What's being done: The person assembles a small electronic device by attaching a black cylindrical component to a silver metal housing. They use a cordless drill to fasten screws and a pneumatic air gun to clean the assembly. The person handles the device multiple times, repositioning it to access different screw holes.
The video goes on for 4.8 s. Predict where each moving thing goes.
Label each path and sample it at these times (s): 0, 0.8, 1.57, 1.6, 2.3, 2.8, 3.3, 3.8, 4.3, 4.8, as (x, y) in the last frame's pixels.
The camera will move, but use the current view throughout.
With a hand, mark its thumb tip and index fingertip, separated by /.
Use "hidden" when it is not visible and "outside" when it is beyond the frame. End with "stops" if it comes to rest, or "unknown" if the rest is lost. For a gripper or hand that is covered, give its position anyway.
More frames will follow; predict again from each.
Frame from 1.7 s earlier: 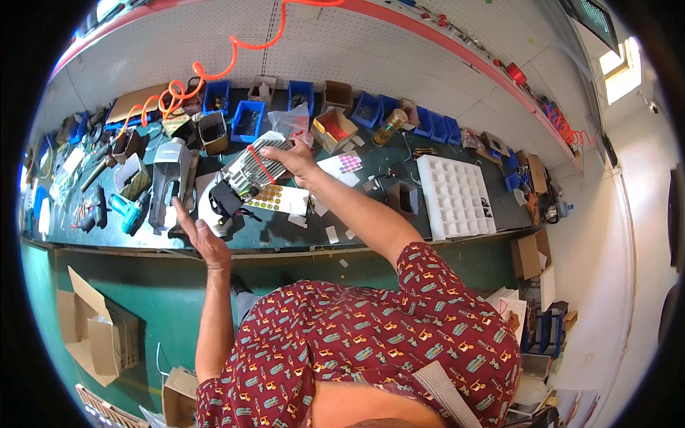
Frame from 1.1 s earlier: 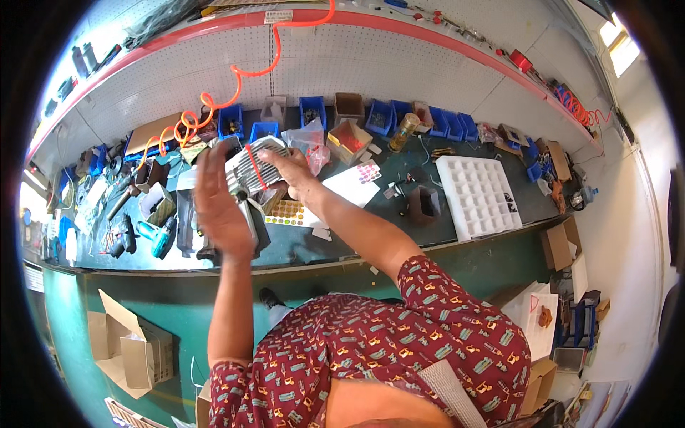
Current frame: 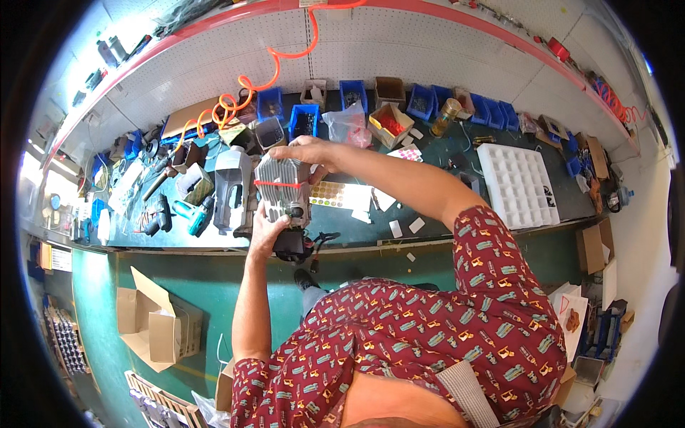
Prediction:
finned silver metal core with black motor: (284, 198) (285, 204) (299, 197) (300, 198) (281, 205) (280, 212) (287, 213) (262, 219) (262, 225) (239, 222)
left hand: (288, 218)/(281, 198) (289, 221)/(286, 211) (280, 212)/(271, 198) (274, 209)/(265, 197) (278, 210)/(259, 191) (264, 212)/(265, 199) (263, 212)/(269, 198) (222, 215)/(246, 195) (220, 222)/(255, 199) (197, 240)/(225, 223)
right hand: (272, 156)/(283, 161) (293, 184)/(296, 177) (304, 195)/(306, 163) (305, 195)/(308, 164) (294, 200)/(294, 168) (302, 193)/(297, 184) (307, 193)/(303, 185) (294, 183)/(285, 171) (290, 189)/(282, 181) (257, 216)/(251, 205)

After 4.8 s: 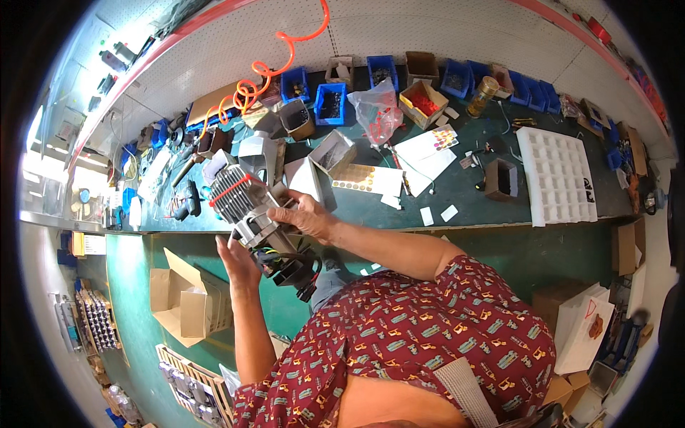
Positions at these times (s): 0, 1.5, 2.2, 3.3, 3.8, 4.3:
finned silver metal core with black motor: (255, 219) (254, 203) (255, 200) (262, 194) stops
left hand: (216, 236)/(245, 217) (258, 215)/(236, 194) (262, 209)/(239, 187) (268, 203)/(248, 191) (270, 210)/(246, 188) (270, 206)/(246, 185)
right hand: (272, 214)/(269, 200) (273, 209)/(274, 211) (272, 165)/(270, 150) (278, 165)/(274, 150) stops

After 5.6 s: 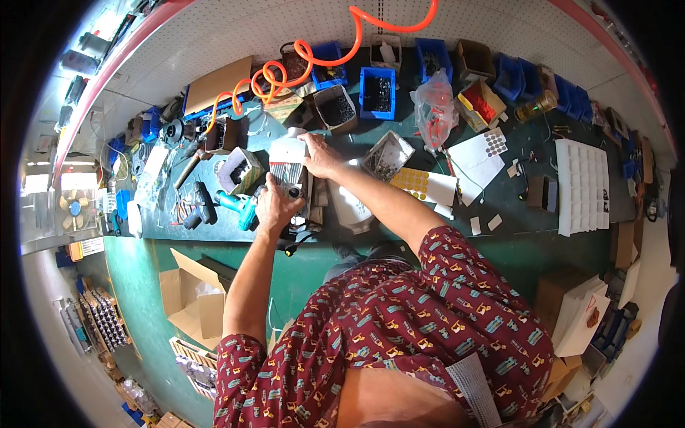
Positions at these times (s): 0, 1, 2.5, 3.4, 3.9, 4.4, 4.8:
finned silver metal core with black motor: (289, 185) (287, 184) (276, 204) (273, 215) (270, 216) (271, 223) (268, 230)
grey plastic housing shell: (288, 153) (286, 154) (282, 154) (275, 167) (274, 170) (271, 175) (269, 182)
left hand: (300, 202)/(267, 174) (295, 197)/(265, 162) (259, 169)/(270, 167) (246, 172)/(262, 159) (247, 180)/(269, 165) (243, 180)/(263, 167) (238, 185)/(256, 170)
right hand: (305, 157)/(302, 139) (301, 161)/(301, 139) (284, 209)/(320, 159) (287, 223)/(314, 166) (286, 229)/(316, 169) (280, 235)/(307, 179) (282, 241)/(315, 188)

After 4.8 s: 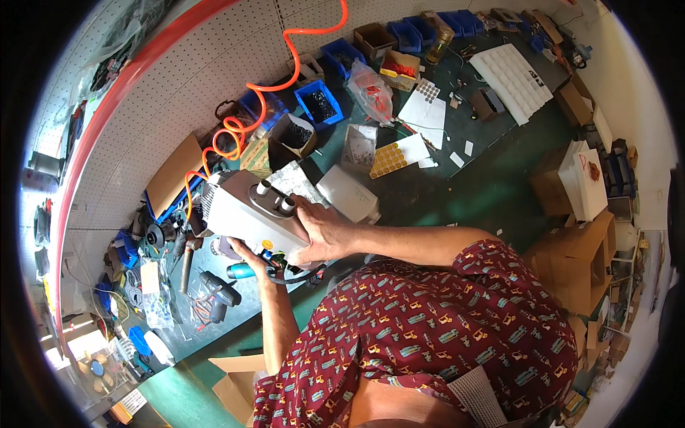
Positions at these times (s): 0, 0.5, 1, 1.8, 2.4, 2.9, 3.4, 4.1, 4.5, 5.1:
finned silver metal core with black motor: (278, 263) (261, 211) (254, 216) (265, 265) (284, 220) (290, 226) (301, 221) (310, 220) (313, 220) (315, 225)
grey plastic housing shell: (255, 217) (246, 221) (243, 227) (255, 224) (272, 196) (274, 199) (284, 193) (290, 193) (293, 193) (297, 197)
right hand: (297, 261)/(299, 197) (285, 266)/(287, 200) (277, 277)/(283, 205) (293, 225)/(293, 212) (324, 236)/(331, 236) (335, 234)/(340, 220) (333, 236)/(338, 236) (338, 233)/(336, 240) (345, 232)/(345, 233) (343, 236)/(342, 235)

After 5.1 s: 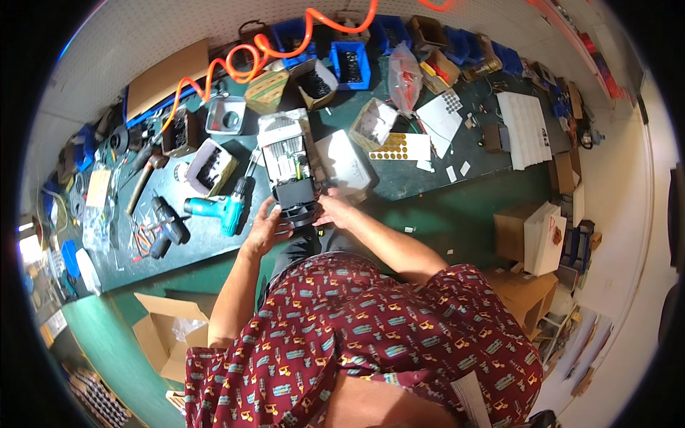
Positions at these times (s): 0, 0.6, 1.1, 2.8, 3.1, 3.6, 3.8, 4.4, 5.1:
left hand: (279, 207)/(274, 199) (271, 210)/(268, 201) (277, 214)/(276, 201) (278, 203)/(274, 198) (278, 205)/(266, 197) (242, 234)/(222, 230) (254, 212)/(237, 204) (289, 176)/(246, 162) (287, 173)/(257, 155)
right hand: (314, 193)/(312, 192) (318, 192)/(325, 188) (276, 200)/(302, 148) (314, 189)/(317, 192) (320, 187)/(323, 188) (327, 188)/(323, 173) (324, 187)/(319, 173) (320, 187)/(319, 180) (319, 188)/(319, 187)

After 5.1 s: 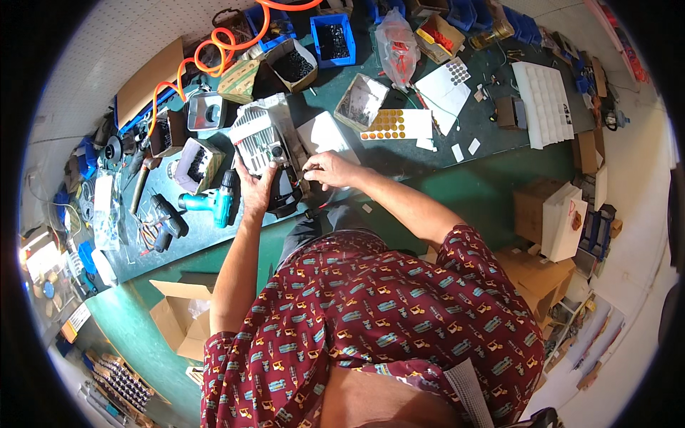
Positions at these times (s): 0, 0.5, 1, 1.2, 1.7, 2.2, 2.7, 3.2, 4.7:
right hand: (307, 177)/(308, 175) (304, 179)/(310, 179) (298, 179)/(304, 178) (300, 179)/(305, 178) (300, 178)/(305, 177) (300, 177)/(305, 176) (292, 178)/(299, 176) (289, 179)/(295, 175) (276, 184)/(287, 186)

